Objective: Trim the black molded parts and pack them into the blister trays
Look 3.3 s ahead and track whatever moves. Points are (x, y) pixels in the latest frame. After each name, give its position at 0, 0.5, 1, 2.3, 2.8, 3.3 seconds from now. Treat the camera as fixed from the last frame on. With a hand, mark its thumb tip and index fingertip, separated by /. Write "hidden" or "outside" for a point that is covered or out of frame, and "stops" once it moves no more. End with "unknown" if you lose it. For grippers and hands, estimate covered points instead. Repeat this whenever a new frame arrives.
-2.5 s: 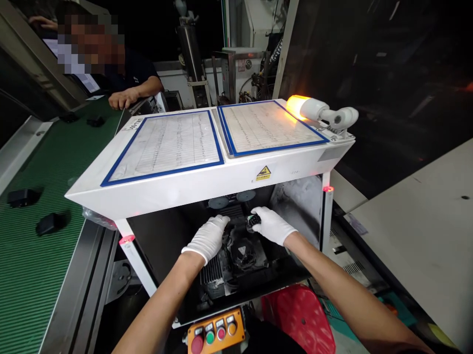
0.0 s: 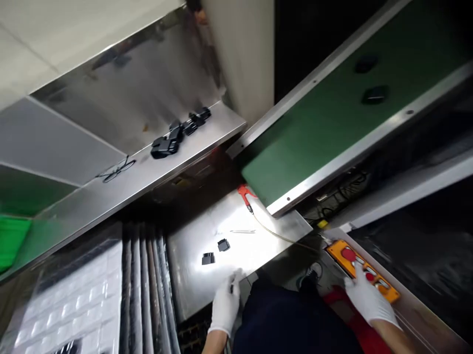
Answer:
black molded part: (208, 259) (204, 257) (174, 271) (161, 262) (143, 279) (142, 282)
white-handled trimming knife: (242, 231) (242, 231) (240, 234) (207, 274) (194, 291) (179, 296)
left hand: (239, 279)/(239, 272) (212, 257)/(208, 254) (177, 258)/(192, 257) (168, 248)/(180, 253) (153, 263)/(164, 272) (152, 264)/(155, 287)

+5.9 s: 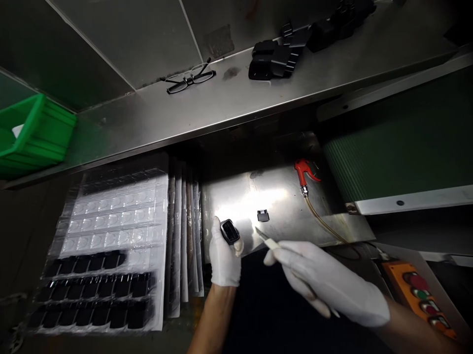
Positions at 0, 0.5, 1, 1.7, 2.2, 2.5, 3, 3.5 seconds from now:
black molded part: (230, 232) (235, 226) (237, 222) (237, 222) (237, 222) (237, 222) (237, 222) (241, 220)
black molded part: (263, 215) (263, 215) (268, 216) (261, 229) (261, 223) (261, 220) stops
white-handled trimming knife: (285, 256) (305, 250) (315, 250) (304, 246) (297, 252) (297, 252) (290, 228) (282, 223)
left hand: (220, 220)/(234, 234) (247, 221)/(241, 219) (274, 218)/(269, 211) (250, 213)/(263, 212) unknown
right hand: (274, 247)/(268, 268) (300, 242)/(292, 251) (308, 244)/(302, 253) (296, 240)/(290, 247) (288, 245)/(285, 253) (290, 245)/(286, 253) (285, 227)/(288, 235) (283, 207)/(289, 204)

